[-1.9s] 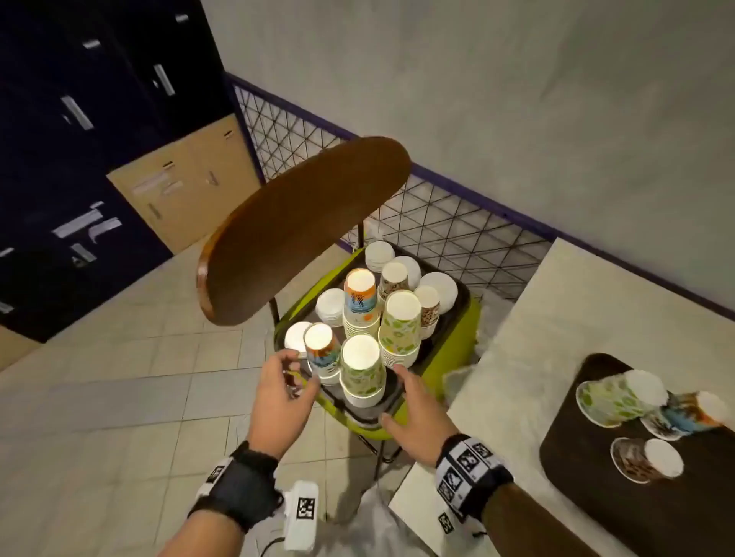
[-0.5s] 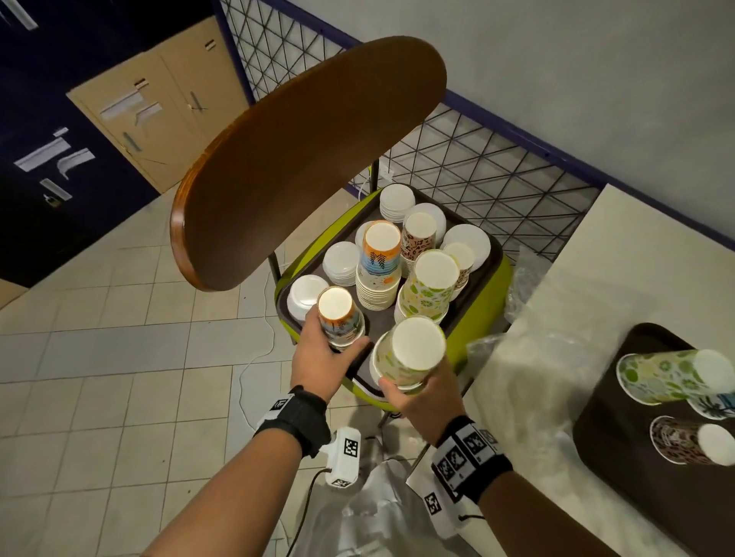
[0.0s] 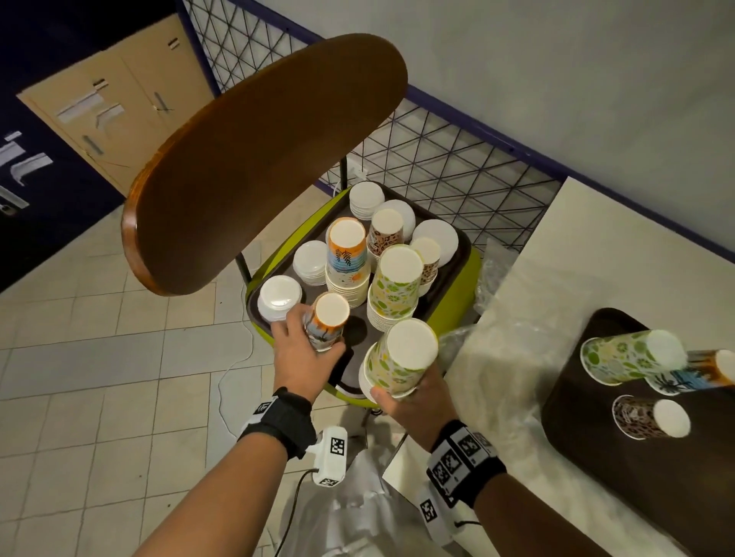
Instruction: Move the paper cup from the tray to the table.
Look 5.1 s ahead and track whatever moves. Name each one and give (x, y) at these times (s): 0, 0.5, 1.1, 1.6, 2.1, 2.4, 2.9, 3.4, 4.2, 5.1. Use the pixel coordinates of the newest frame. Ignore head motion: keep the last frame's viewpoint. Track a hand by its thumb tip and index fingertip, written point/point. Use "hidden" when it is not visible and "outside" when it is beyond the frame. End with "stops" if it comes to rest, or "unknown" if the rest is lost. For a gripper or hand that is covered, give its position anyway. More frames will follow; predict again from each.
short stack of orange-blue paper cups: (326, 320) (357, 351) (535, 297) (517, 322) (522, 332) stops
stack of green leaf-print paper cups: (400, 358) (461, 367) (624, 284) (595, 310) (590, 318) stops
tall stack of orange-blue paper cups: (347, 261) (347, 261) (347, 261) (347, 261) (347, 261) (347, 261) (347, 261) (349, 258) (333, 285) (345, 281)
left hand: (342, 348)/(309, 309) (381, 383)/(347, 332) (547, 339)/(529, 297) (528, 355)/(506, 312) (531, 368)/(498, 311) (495, 386)/(486, 345) (355, 324)/(339, 312) (364, 264)/(335, 222) (356, 306)/(331, 272) (361, 310)/(329, 274)
right hand: (372, 394)/(403, 346) (429, 402)/(451, 363) (576, 297)/(623, 285) (555, 324)/(600, 312) (550, 337)/(590, 316) (593, 373)/(627, 351) (424, 356)/(446, 313) (374, 309)/(424, 280) (359, 325)/(407, 288) (370, 320)/(408, 290)

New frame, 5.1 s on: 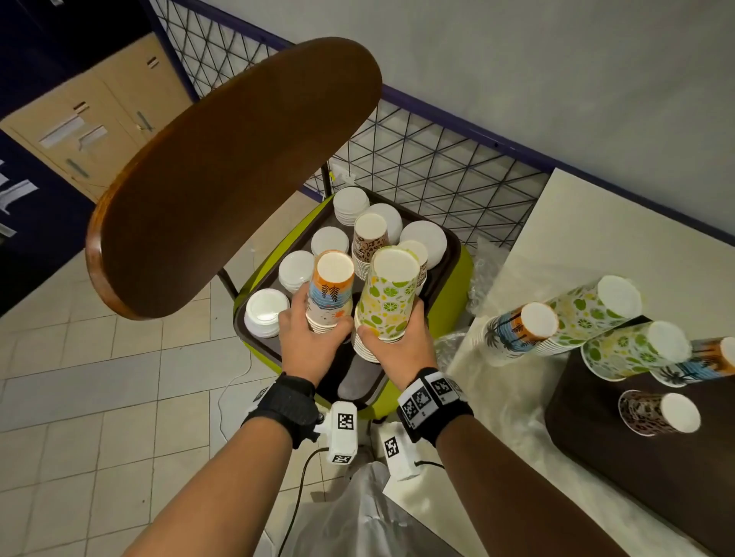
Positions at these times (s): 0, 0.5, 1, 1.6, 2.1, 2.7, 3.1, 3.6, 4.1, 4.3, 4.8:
tall stack of orange-blue paper cups: (331, 291) (431, 369) (506, 408) (504, 425) (506, 432) (526, 433) stops
stack of green leaf-print paper cups: (387, 299) (547, 387) (572, 372) (548, 384) (559, 387) stops
stack of leopard-print paper cups: (370, 241) (370, 241) (370, 241) (370, 241) (370, 241) (370, 241) (372, 241) (349, 277) (345, 288) (341, 288) (321, 364)
stack of leopard-print paper cups: (415, 256) (415, 256) (415, 256) (415, 256) (415, 256) (415, 256) (409, 264) (393, 286) (386, 292) (378, 286) (407, 357)
left hand: (349, 320)/(314, 285) (451, 405)/(420, 345) (518, 437)/(498, 376) (503, 451)/(499, 393) (514, 472)/(488, 386) (360, 275)/(333, 241) (385, 252)/(352, 211) (360, 285)/(341, 247) (365, 305)/(343, 274) (360, 305)/(331, 277) (352, 393)/(326, 346)
right hand: (357, 330)/(396, 295) (489, 416)/(525, 383) (524, 397)/(579, 368) (517, 411)/(550, 368) (549, 432)/(584, 370) (395, 329)/(442, 273) (394, 274)/(435, 259) (376, 294)/(409, 277) (369, 304)/(404, 280) (364, 306)/(397, 277) (376, 388)/(418, 332)

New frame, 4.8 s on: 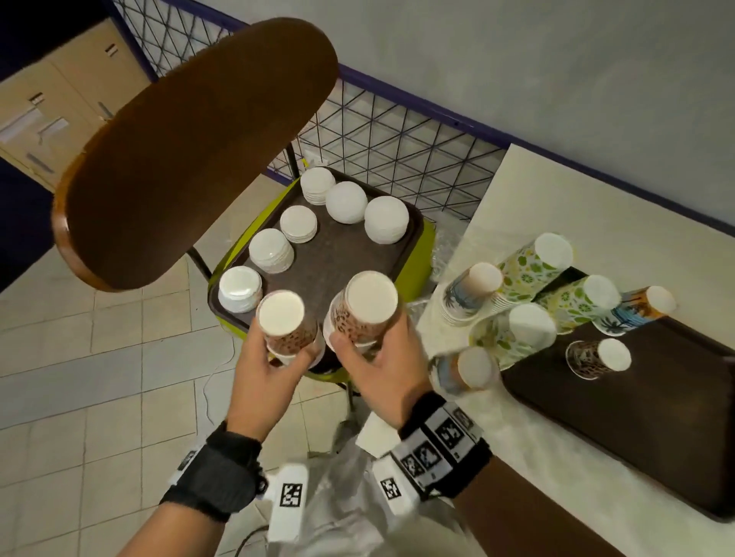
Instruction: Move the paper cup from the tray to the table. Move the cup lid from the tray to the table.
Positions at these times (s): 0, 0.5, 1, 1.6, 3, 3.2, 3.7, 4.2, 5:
stack of leopard-print paper cups: (288, 326) (431, 483) (478, 451) (479, 457) hidden hidden hidden hidden (507, 459)
stack of leopard-print paper cups: (363, 311) (509, 458) (518, 433) (521, 437) hidden hidden hidden hidden hidden
stack of white cup lids: (240, 288) (240, 288) (240, 288) (240, 288) (243, 286) (248, 287) (252, 296) (253, 299) (234, 277)
left hand: (316, 348)/(290, 307) (456, 522)/(432, 452) (500, 477)/(466, 419) (497, 480)/(463, 419) (258, 296)/(231, 247) (260, 298)/(242, 255) (263, 303)/(247, 270) (259, 311)/(248, 275) (254, 294)/(236, 251)
right hand: (333, 336)/(372, 289) (498, 498)/(508, 439) (507, 463)/(525, 412) (519, 478)/(533, 403) (272, 283)/(262, 236) (271, 278)/(259, 238) (265, 277)/(262, 247) (266, 278)/(260, 247) (260, 264)/(265, 219)

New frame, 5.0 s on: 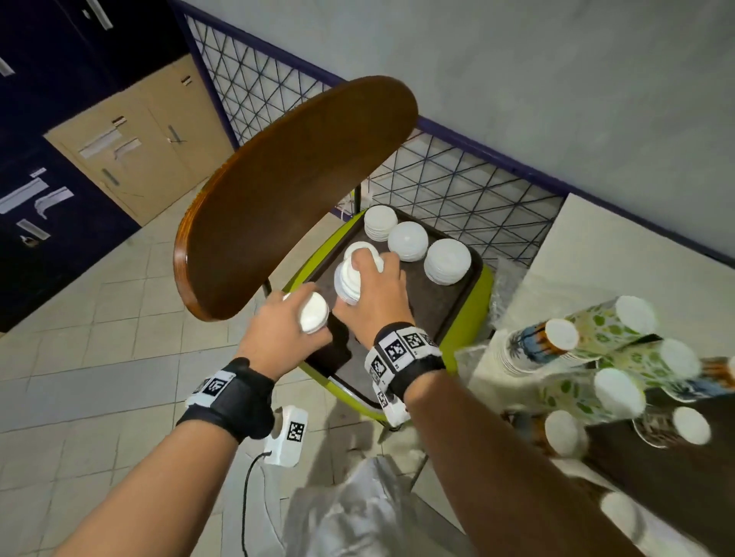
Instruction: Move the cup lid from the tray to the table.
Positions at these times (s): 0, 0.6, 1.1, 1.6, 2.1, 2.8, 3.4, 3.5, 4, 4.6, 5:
stack of white cup lids: (308, 311) (629, 467) outside outside outside outside stops
stack of white cup lids: (354, 279) outside outside outside outside outside stops
left hand: (330, 332)/(315, 287) (677, 532)/(652, 413) outside outside outside outside outside (680, 509)/(643, 452) (363, 298)/(335, 240) (382, 278)/(368, 235) (383, 270)/(371, 238)
right hand: (341, 304)/(353, 262) (711, 535)/outside outside outside outside outside outside outside (386, 291)/(414, 240) (420, 270)/(445, 236) (420, 273)/(444, 244)

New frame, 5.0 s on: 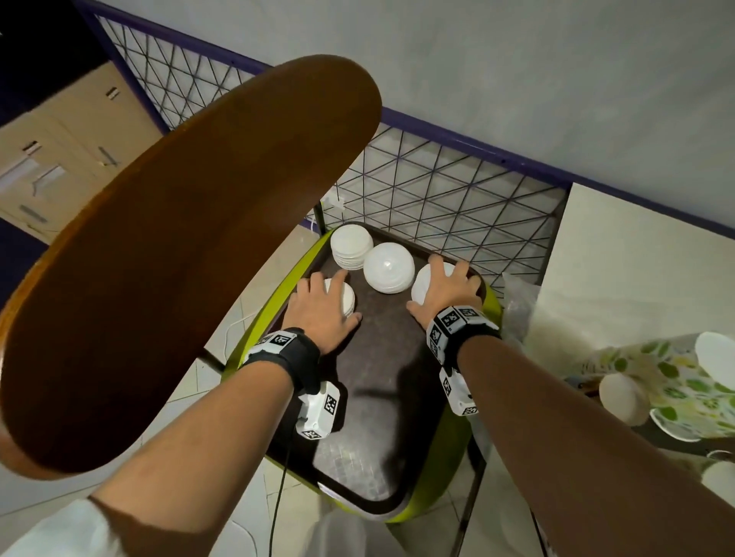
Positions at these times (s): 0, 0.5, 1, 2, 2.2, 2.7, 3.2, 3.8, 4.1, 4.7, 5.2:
stack of white cup lids: (338, 297) (337, 300) (333, 277) outside outside outside outside stops
stack of large white cup lids: (435, 285) (439, 286) (452, 258) outside outside outside outside stops
left hand: (362, 310)/(342, 269) (358, 316)/(342, 279) (359, 297)/(338, 252) outside outside outside outside outside outside/(434, 507) (326, 305)/(307, 224) (352, 279)/(353, 221)
right hand: (409, 307)/(434, 266) (415, 311)/(439, 271) (419, 289)/(454, 236) outside outside outside outside unknown

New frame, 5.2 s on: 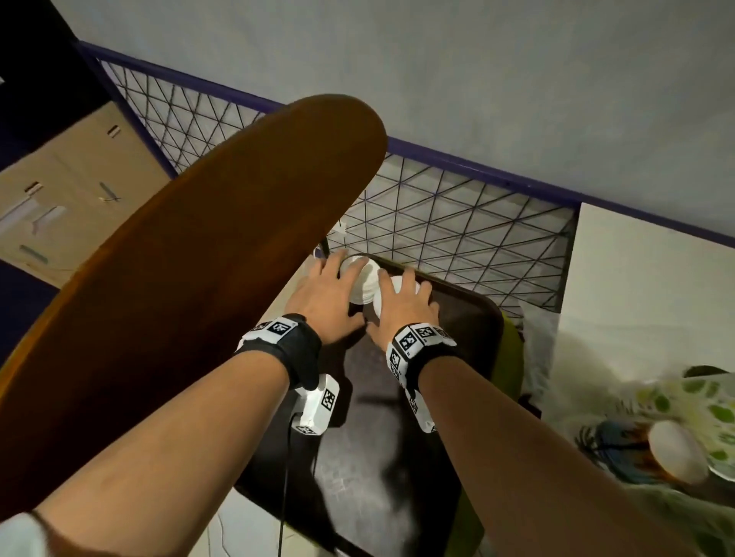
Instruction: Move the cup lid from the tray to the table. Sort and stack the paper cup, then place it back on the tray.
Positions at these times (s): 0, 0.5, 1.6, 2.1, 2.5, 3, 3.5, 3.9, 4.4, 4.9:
stack of white cup lids: (359, 279) (366, 286) (354, 305) (322, 308) hidden outside outside outside outside hidden
stack of white cup lids: (393, 297) (396, 302) (404, 305) (460, 319) hidden hidden outside outside outside outside
left hand: (363, 316)/(361, 255) (375, 304)/(371, 260) (368, 332)/(365, 291) (373, 362)/(336, 274) unknown
right hand: (368, 325)/(385, 270) (377, 317)/(394, 280) (381, 335)/(405, 289) (398, 381)/(446, 265) unknown

